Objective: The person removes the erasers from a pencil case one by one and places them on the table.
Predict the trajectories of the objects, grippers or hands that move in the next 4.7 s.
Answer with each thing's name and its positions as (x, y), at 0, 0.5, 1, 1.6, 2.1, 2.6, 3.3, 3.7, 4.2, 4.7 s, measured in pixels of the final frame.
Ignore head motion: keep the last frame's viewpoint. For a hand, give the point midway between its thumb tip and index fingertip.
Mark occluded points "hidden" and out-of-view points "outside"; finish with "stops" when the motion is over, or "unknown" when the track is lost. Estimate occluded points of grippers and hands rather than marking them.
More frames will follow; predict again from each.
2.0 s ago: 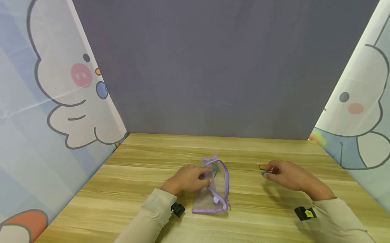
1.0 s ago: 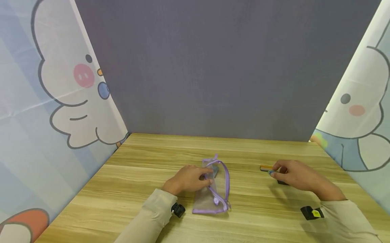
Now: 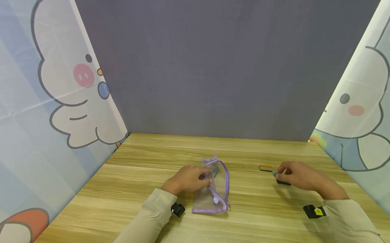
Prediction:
light blue eraser with green edge: (275, 174) (277, 175) (279, 180) (281, 184) (282, 185) (281, 185) (283, 186) (286, 190) stops
right hand: (280, 179) (282, 180) (286, 186) (288, 189) (288, 190) (288, 190) (288, 189) (288, 187) (280, 180) (267, 178)

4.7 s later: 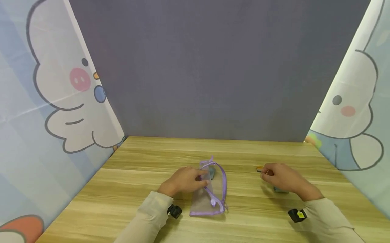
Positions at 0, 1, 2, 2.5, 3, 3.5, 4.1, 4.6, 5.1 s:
right hand: (263, 179) (242, 179) (226, 176) (221, 175) (219, 175) (220, 174) (215, 176) (213, 175) (212, 178)

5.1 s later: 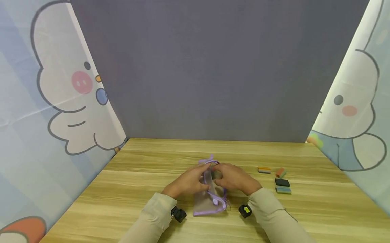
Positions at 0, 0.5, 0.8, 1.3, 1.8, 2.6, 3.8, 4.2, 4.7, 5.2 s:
gray-blue eraser: (213, 175) (215, 174) (216, 175) (217, 175) (217, 176) (217, 179) (217, 180) (218, 181) stops
right hand: (213, 179) (213, 179) (214, 179) (214, 180) (214, 178) (219, 184) (218, 184) (217, 185) (219, 189) (220, 188)

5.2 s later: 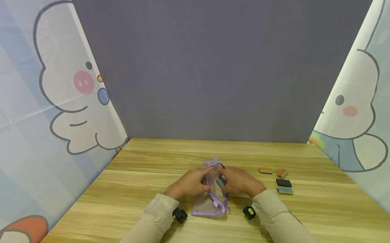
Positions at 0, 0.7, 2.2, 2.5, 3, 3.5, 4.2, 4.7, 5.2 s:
gray-blue eraser: (221, 182) (222, 182) (224, 181) (225, 180) (226, 180) (228, 178) (230, 176) (235, 175) (242, 176)
right hand: (222, 189) (222, 186) (222, 186) (223, 184) (224, 184) (227, 182) (229, 180) (234, 180) (240, 180)

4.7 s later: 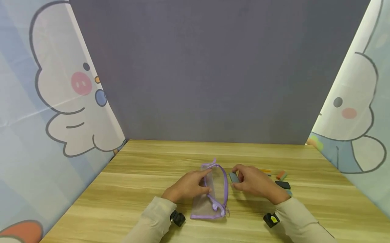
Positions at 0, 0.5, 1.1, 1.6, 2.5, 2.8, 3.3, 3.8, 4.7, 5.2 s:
gray-blue eraser: (234, 178) (241, 178) (246, 177) (249, 177) (254, 177) (257, 178) (260, 179) (264, 180) (266, 182) (267, 183)
right hand: (233, 182) (239, 182) (245, 181) (248, 181) (254, 181) (257, 183) (261, 184) (265, 186) (268, 188) (269, 188)

